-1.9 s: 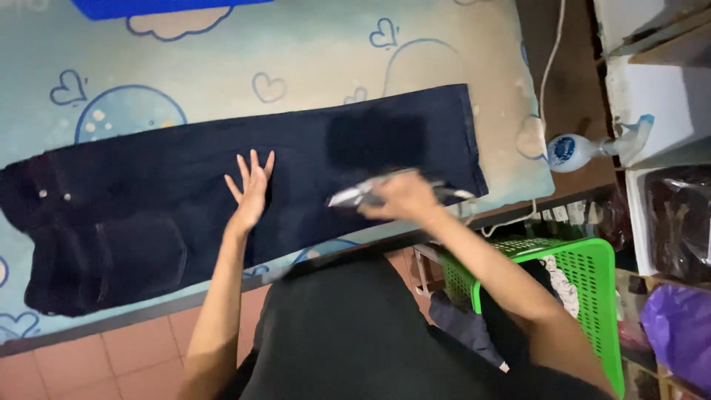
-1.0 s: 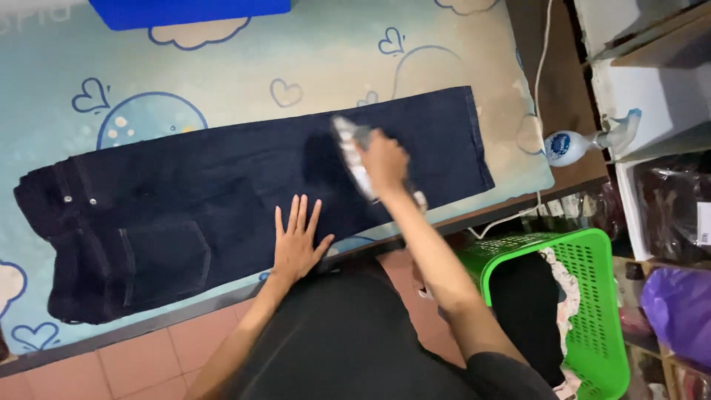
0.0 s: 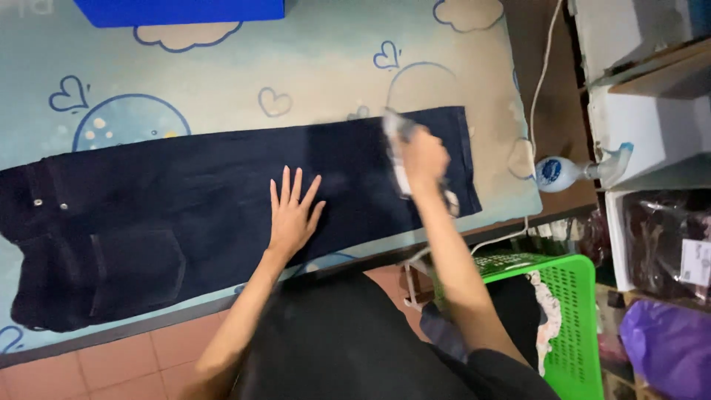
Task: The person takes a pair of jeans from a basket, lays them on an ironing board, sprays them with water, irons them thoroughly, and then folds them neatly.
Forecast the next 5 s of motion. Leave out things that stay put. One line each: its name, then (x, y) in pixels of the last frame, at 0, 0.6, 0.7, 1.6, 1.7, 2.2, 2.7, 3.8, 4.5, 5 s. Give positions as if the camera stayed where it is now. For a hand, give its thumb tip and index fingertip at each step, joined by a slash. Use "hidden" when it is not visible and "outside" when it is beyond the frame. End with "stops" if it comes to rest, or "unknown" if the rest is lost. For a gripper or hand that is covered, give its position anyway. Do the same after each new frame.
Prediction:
dark blue jeans: (228, 211) (228, 211) (228, 211) (228, 211) (228, 211) (228, 211) (228, 211) (228, 211) (228, 211) (225, 230)
gray electric clothes iron: (405, 153) (445, 152) (408, 162) (416, 149) (434, 148) (349, 140) (448, 147) (306, 237) (238, 269) (177, 297)
left hand: (324, 202)/(322, 177) (330, 202)/(322, 175) (318, 205)/(301, 179) (306, 225)/(257, 205) (328, 208)/(294, 182) (310, 185)/(289, 160) (311, 186)/(290, 158) (221, 239)/(206, 216) (138, 270)/(122, 251) (58, 295)/(33, 302)
right hand: (397, 138)/(415, 143) (437, 134)/(456, 140) (395, 149)/(412, 146) (411, 131)/(429, 138) (438, 126)/(454, 133) (326, 126)/(348, 121) (447, 129)/(465, 139) (293, 258)/(302, 234) (220, 286)/(241, 262) (148, 302)/(178, 277)

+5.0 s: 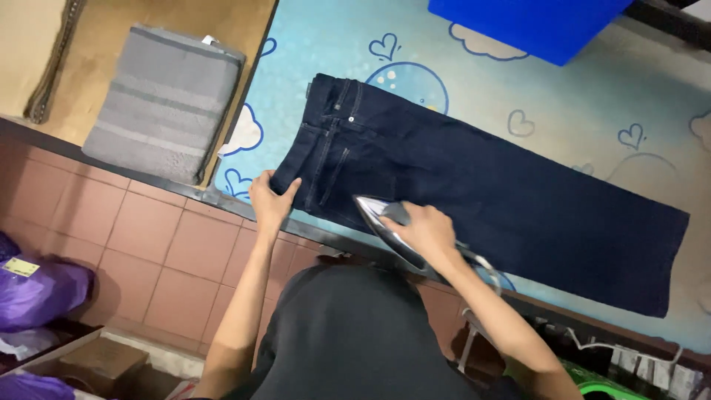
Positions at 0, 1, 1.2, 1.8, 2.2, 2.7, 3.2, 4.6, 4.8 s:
gray electric clothes iron: (398, 230) (330, 205) (329, 204) (356, 172) (424, 217) (468, 203) (482, 209) (644, 230) (591, 216)
left hand: (300, 179)/(281, 174) (281, 179)/(276, 183) (282, 181)/(278, 185) (341, 200)/(314, 167) (342, 197)/(332, 163) (397, 222)/(367, 166) (400, 210)/(395, 172) (513, 200)/(518, 171) (487, 193)/(496, 178)
right hand: (381, 221)/(401, 216) (312, 200)/(334, 199) (313, 201)/(334, 194) (342, 158)/(366, 162) (414, 207)/(436, 206) (455, 198)/(472, 194) (468, 205)/(487, 207) (662, 213)/(674, 232) (597, 196)/(610, 209)

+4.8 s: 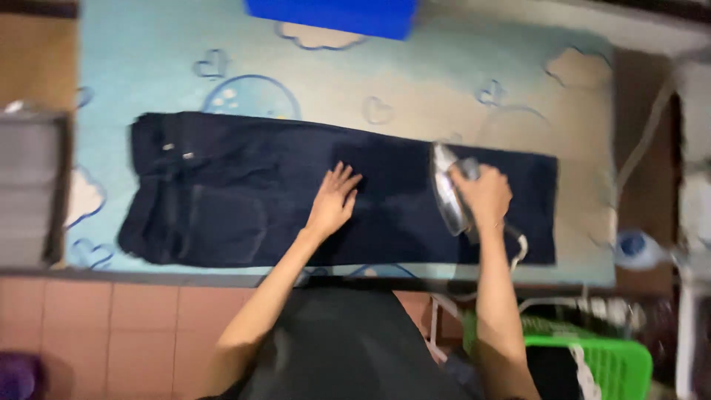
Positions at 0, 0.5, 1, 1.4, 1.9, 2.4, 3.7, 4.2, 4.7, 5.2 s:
gray electric clothes iron: (455, 189) (273, 168) (205, 138) (194, 124) (307, 159) (240, 176) (357, 165) (519, 192) (357, 219) (372, 197)
left hand: (356, 191)/(361, 174) (165, 150)/(161, 143) (160, 131)/(148, 138) (152, 125)/(146, 132) (156, 132)/(148, 137) (144, 162)/(142, 169) (285, 182)/(268, 152) (394, 211)/(384, 182) (326, 260)/(299, 245) (317, 217)/(290, 199)
right hand: (453, 169)/(472, 177) (262, 165)/(287, 159) (198, 138)/(228, 130) (192, 122)/(225, 119) (317, 144)/(343, 149) (251, 179)/(271, 164) (363, 147)/(380, 153) (514, 172)/(529, 182) (341, 231)/(351, 216) (358, 189)/(377, 185)

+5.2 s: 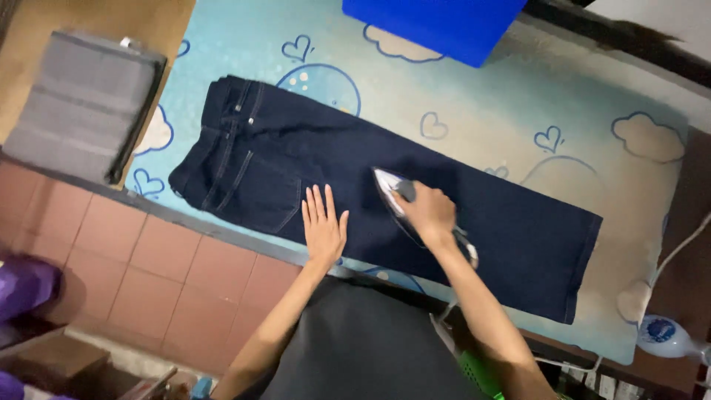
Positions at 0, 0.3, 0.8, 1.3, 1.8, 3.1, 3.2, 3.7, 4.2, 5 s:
dark blue jeans: (378, 200) (378, 200) (378, 200) (378, 200) (378, 200) (382, 201) (381, 195) (357, 95) (342, 176) (325, 185)
gray electric clothes iron: (405, 206) (406, 185) (569, 265) (596, 286) (637, 247) (635, 253) stops
left hand: (347, 211)/(328, 187) (373, 218)/(361, 188) (485, 261)/(498, 228) (500, 267)/(517, 231) (498, 268)/(512, 233) (272, 112)/(273, 93) (275, 105)/(271, 89) (206, 15)/outside (191, 190)/(205, 183) (381, 256)/(405, 228)
right hand: (393, 195)/(412, 197) (401, 168)/(418, 176) (589, 250)/(597, 272) (622, 273)/(629, 297) (659, 261)/(648, 263) (450, 166)/(449, 163) (455, 160)/(455, 160) (485, 130)/(484, 134) (402, 249)/(398, 246) (543, 231)/(544, 246)

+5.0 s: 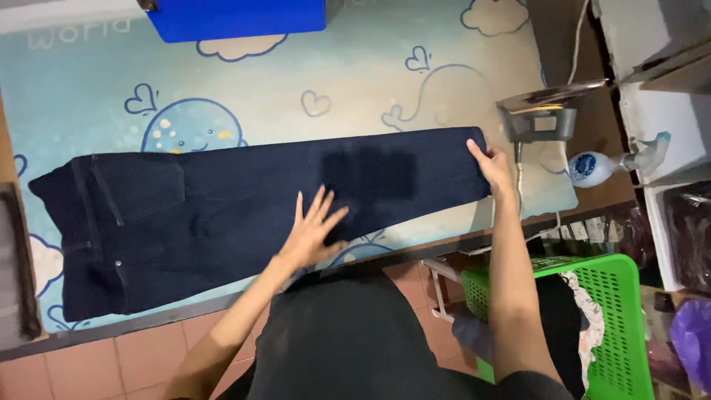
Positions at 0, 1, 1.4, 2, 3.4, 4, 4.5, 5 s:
dark blue jeans: (256, 211) (285, 206) (277, 215) (298, 199) (264, 201) (276, 197) (295, 191) (303, 189)
left hand: (341, 245)/(347, 208) (397, 131)/(395, 127) (353, 158)/(340, 144) (206, 154)/(186, 141) (356, 211)/(347, 185) (308, 179)/(301, 178) (85, 219)/(55, 198) (76, 247)/(41, 239)
right hand: (463, 142)/(471, 153) (487, 177)/(502, 154) (434, 148)/(436, 113) (460, 127)/(475, 113) (482, 191)/(497, 185) (306, 231)/(305, 219) (291, 184)/(302, 164) (224, 186)/(236, 155)

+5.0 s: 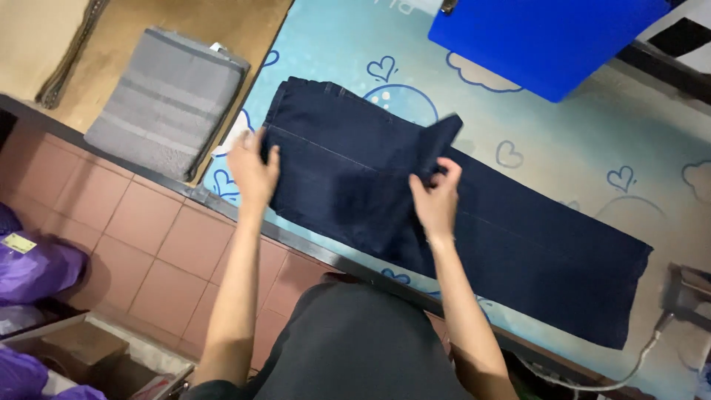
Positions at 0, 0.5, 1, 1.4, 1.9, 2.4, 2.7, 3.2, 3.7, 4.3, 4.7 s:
dark blue jeans: (439, 217) (429, 210) (414, 204) stops
translucent spray bottle with blue label: outside outside outside outside outside outside outside (563, 359) (499, 312) (466, 314) (540, 355)
left hand: (275, 148)/(263, 128) (317, 173)/(320, 157) (491, 230)/(500, 205) (581, 292)/(599, 267) (638, 336)/(643, 291) (625, 333)/(637, 294) (573, 329)/(587, 301) (523, 327)/(536, 297) (446, 304)/(454, 272) (414, 288)/(423, 262) (500, 290)/(508, 260)
right hand: (412, 180)/(439, 163) (347, 165)/(341, 156) (600, 244)/(636, 240) (593, 285)/(624, 272) outside outside outside (603, 326)/(599, 324) (511, 271)/(509, 286) (471, 270)/(472, 268) (584, 317)/(580, 315)

